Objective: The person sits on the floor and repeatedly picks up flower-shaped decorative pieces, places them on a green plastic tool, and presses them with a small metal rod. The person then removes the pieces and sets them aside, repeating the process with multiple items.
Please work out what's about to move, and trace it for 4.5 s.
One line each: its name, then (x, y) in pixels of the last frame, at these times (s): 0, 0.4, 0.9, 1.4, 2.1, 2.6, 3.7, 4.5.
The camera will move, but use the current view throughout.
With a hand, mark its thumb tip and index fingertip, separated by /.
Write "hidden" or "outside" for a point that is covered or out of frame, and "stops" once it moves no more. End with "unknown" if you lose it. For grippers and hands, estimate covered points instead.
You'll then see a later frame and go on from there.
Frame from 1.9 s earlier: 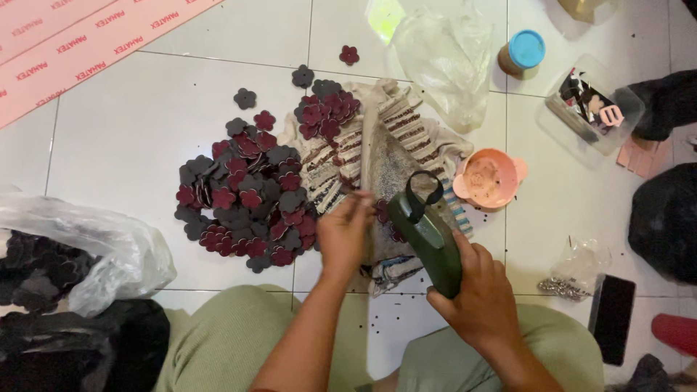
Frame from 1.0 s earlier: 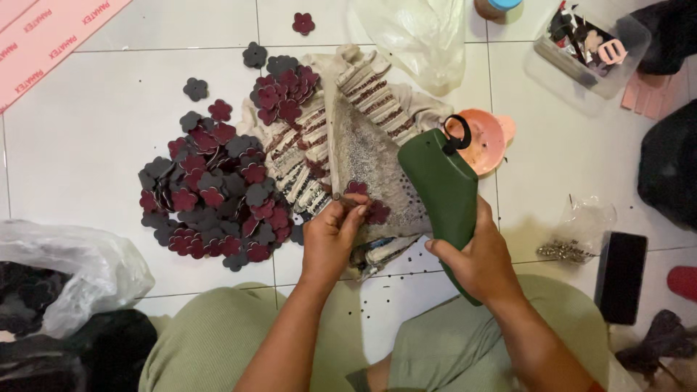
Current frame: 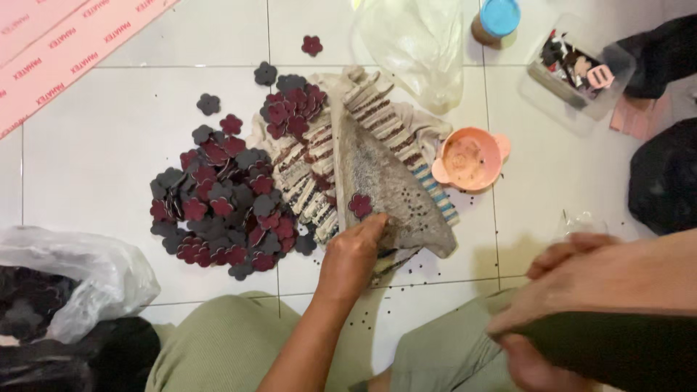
green plastic shoe last: (604, 321) (435, 235) (429, 239) (425, 241) (432, 253) (424, 168) (428, 168) (386, 193)
small metal punch rod: (387, 221) hidden hidden hidden (312, 201) (383, 228) (339, 177) (216, 269)
left hand: (372, 234)/(383, 216) (371, 235)/(383, 219) (372, 239)/(383, 224) (376, 233)/(383, 221) (324, 204)/(329, 199) (377, 234)/(376, 212) (349, 184)/(338, 175) (216, 256)/(216, 243)
right hand: (472, 316)/(533, 246) (439, 313)/(476, 231) (444, 317)/(481, 249) (428, 305)/(460, 239) (442, 310)/(462, 238) (418, 224)/(455, 167) (422, 222)/(457, 166) (384, 231)/(417, 185)

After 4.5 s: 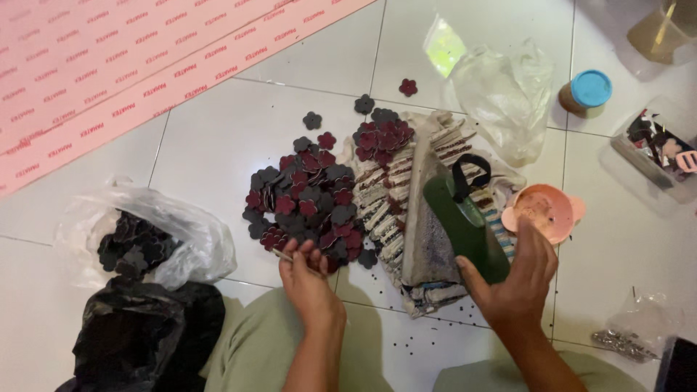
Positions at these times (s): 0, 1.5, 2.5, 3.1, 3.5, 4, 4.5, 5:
green plastic shoe last: (466, 226) (468, 223) (482, 210) (607, 217) (486, 249) (658, 349) (666, 307) (495, 257)
small metal punch rod: (292, 260) (402, 222) (421, 227) (439, 232) (439, 231) (439, 229) (442, 231) (435, 228)
left hand: (296, 249)/(296, 238) (407, 226)/(406, 215) (427, 233)/(426, 225) (433, 238)/(438, 228) (423, 247)/(431, 238) (425, 245)/(434, 231) (426, 243)/(435, 226) (435, 233)/(435, 225)
right hand: (455, 261)/(499, 224) (449, 264)/(503, 222) (455, 257)/(504, 217) (519, 296)/(566, 253) (474, 318)/(517, 266) (501, 331)/(547, 284) (495, 327)/(544, 263) (480, 318)/(528, 264)

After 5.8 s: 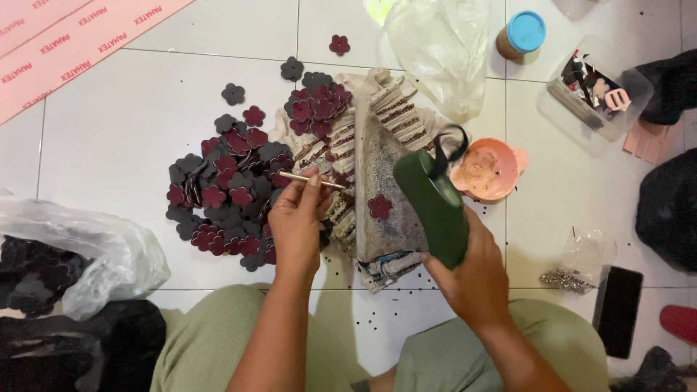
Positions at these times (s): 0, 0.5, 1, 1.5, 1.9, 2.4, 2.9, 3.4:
green plastic shoe last: (435, 207) (393, 213) stops
small metal punch rod: (311, 181) (292, 207) (257, 187) (197, 186) (207, 184) (209, 183) (213, 183) (279, 181)
maroon flower cutout: hidden hidden hidden (295, 236) (294, 237) (297, 243) (301, 254) (374, 193)
left hand: (313, 181)/(317, 172) (296, 208)/(299, 191) (259, 190)/(264, 171) (186, 184)/(193, 168) (200, 183)/(204, 168) (203, 180)/(208, 166) (206, 180)/(210, 165) (290, 183)/(292, 170)
right hand: (425, 259)/(466, 209) (387, 225)/(367, 190) (365, 193)/(359, 184) (294, 250)/(296, 226) (291, 248)/(291, 219) (303, 248)/(300, 223) (312, 258)/(311, 251) (380, 194)/(380, 178)

